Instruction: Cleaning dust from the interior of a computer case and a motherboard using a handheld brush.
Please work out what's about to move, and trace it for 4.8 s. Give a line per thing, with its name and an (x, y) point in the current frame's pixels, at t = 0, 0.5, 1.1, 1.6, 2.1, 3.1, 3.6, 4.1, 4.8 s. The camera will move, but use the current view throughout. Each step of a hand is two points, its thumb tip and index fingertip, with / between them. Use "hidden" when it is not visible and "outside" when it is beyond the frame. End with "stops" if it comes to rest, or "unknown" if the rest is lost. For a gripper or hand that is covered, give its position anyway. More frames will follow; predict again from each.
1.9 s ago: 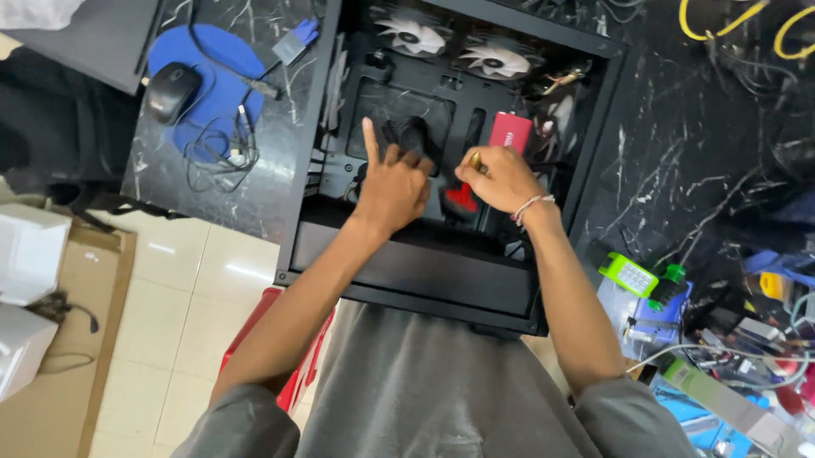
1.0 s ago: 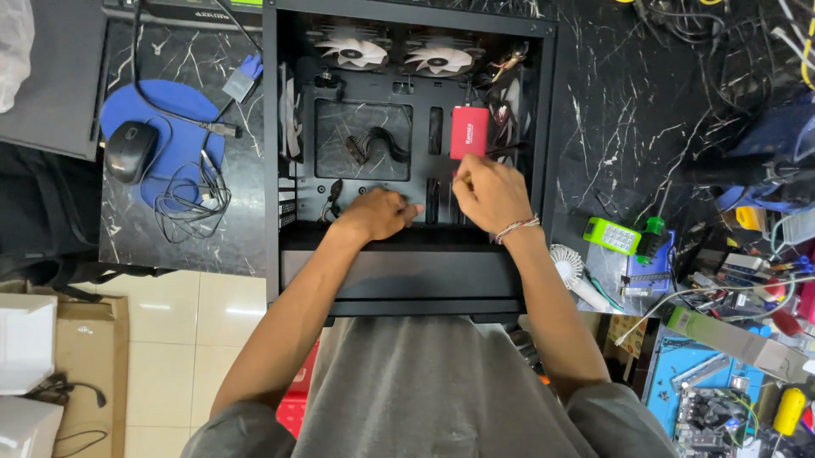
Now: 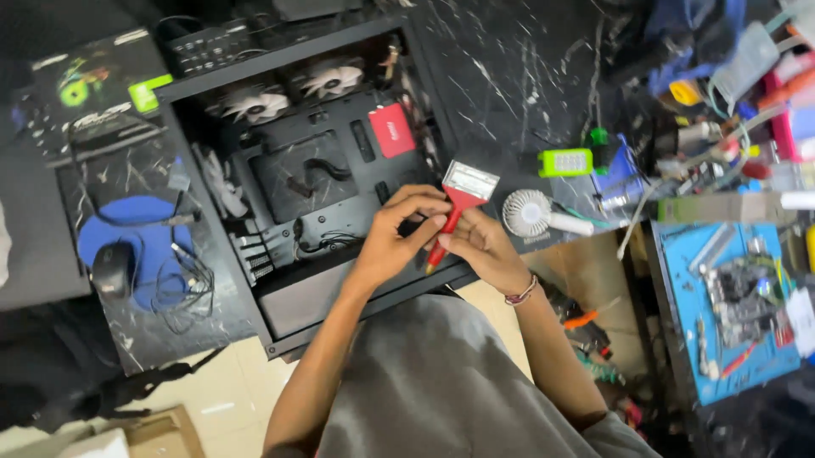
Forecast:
red-handled paintbrush: (461, 204) (561, 173) (592, 164) (687, 278) (786, 375) (796, 364) (793, 357) (809, 368) (811, 372)
motherboard with CPU cooler: (748, 302) (748, 302) (748, 302) (748, 302) (748, 302) (756, 306) (753, 303) (764, 309) (763, 317)
left hand: (445, 221)/(452, 208) (566, 214)/(568, 197) (594, 173)/(576, 167) (690, 285)/(675, 280) (743, 351)/(736, 345) (766, 300)/(740, 269) (762, 311)/(738, 276) (770, 311)/(742, 278) outside/(769, 330)
right hand: (442, 239)/(435, 216) (555, 197)/(548, 183) (588, 186)/(574, 174) (667, 294)/(671, 285) (766, 367)/(752, 369) (776, 357)/(771, 354) (773, 351)/(771, 350) (794, 359)/(792, 359) (788, 376)/(794, 354)

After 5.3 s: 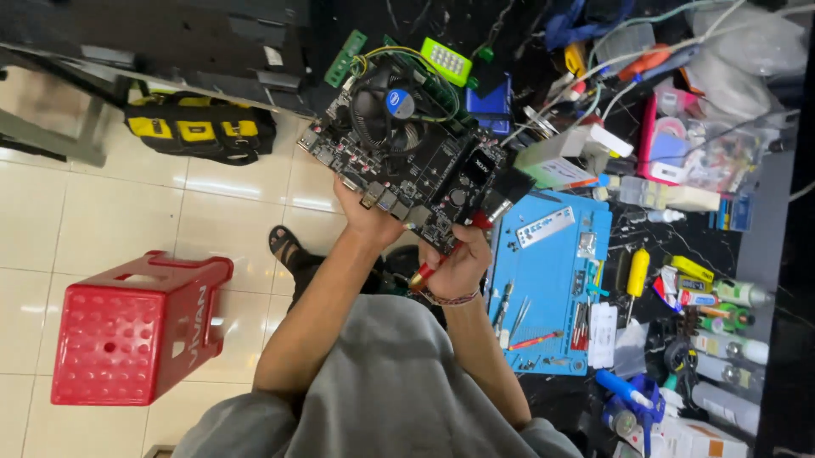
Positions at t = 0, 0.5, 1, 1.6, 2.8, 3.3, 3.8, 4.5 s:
red-handled paintbrush: (479, 223) (360, 150) outside outside outside outside outside outside
motherboard with CPU cooler: (410, 149) (213, 46) outside outside outside outside outside outside
left hand: (332, 129)/(364, 132) outside/(202, 4) outside outside outside outside outside outside
right hand: (453, 235)/(450, 196) (351, 154)/(350, 147) outside outside outside outside outside outside

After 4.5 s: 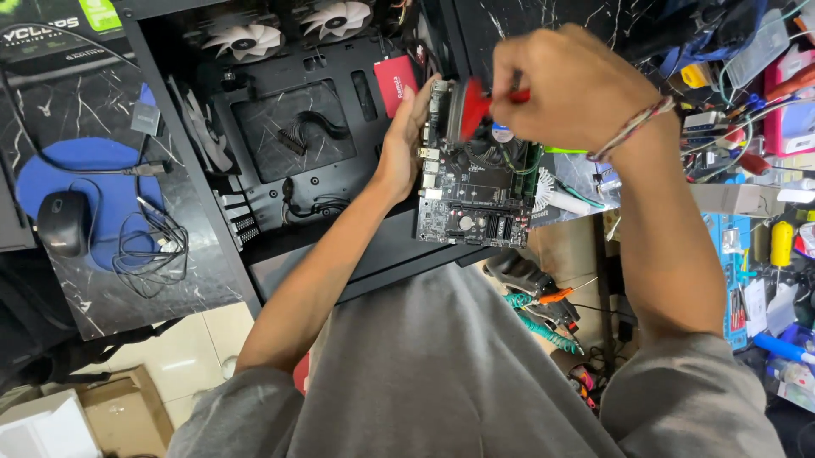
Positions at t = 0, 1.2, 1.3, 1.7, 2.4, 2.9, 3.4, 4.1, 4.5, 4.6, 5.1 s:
red-handled paintbrush: (475, 106) (494, 202) (479, 236) (474, 240) (506, 248) (535, 241) (571, 258) (579, 261) (576, 250) (584, 233) (539, 237)
left hand: (407, 89)/(440, 73) (419, 111)/(440, 107) (423, 117)/(439, 108) (417, 127)/(430, 101) (425, 133)/(431, 102) (426, 134)/(430, 102) (445, 147)/(426, 102) unknown
right hand: (508, 91)/(514, 94) (519, 232)/(521, 225) (515, 239)/(519, 234) (499, 256)/(506, 251) (552, 263)/(553, 261) (573, 268)/(571, 260) (616, 280)/(607, 270) (623, 281)/(621, 275) (619, 267)/(617, 261) (623, 262)/(620, 254) (590, 266)/(582, 255)

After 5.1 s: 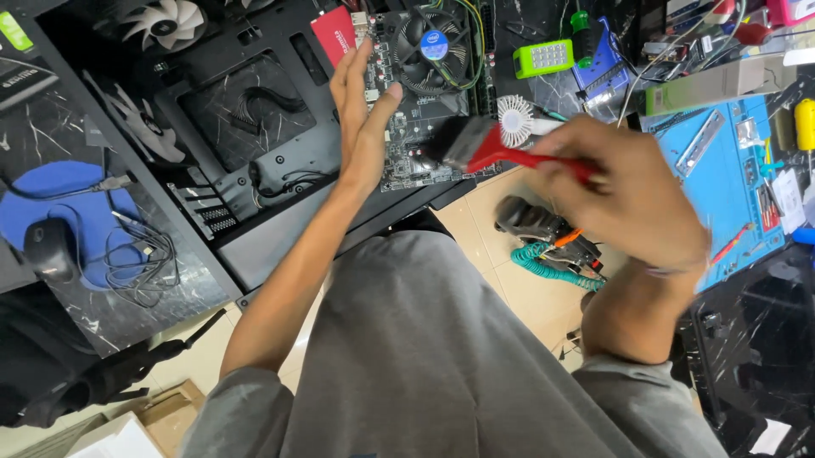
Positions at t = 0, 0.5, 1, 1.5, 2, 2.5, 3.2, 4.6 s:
red-handled paintbrush: (490, 148) (465, 127) (477, 144) (474, 132) (484, 132) (496, 137) (464, 135) (541, 33)
left hand: (394, 89)/(365, 42) (390, 90)/(367, 44) (393, 92)/(370, 45) (394, 94)/(372, 46) (398, 93)/(375, 47) (401, 93)/(378, 47) (402, 95)/(379, 50) (434, 98)/(405, 35)
right hand: (551, 165)/(540, 156) (497, 152)/(491, 144) (510, 166)/(505, 163) (503, 156)/(499, 150) (519, 141)/(510, 138) (542, 142)/(530, 138) (509, 149)/(501, 143) (583, 29)/(575, 27)

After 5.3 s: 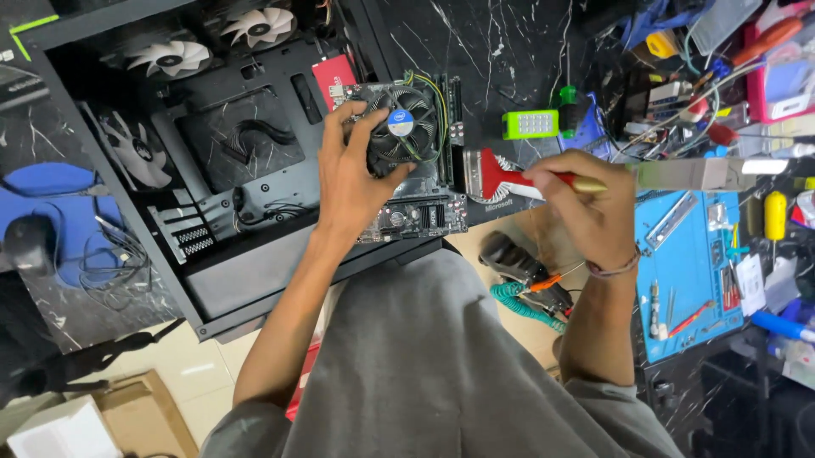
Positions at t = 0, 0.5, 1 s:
red-handled paintbrush: (494, 176) (508, 102) (514, 72)
right hand: (540, 162)/(529, 167) (554, 97)/(539, 105) (561, 83)/(541, 91)

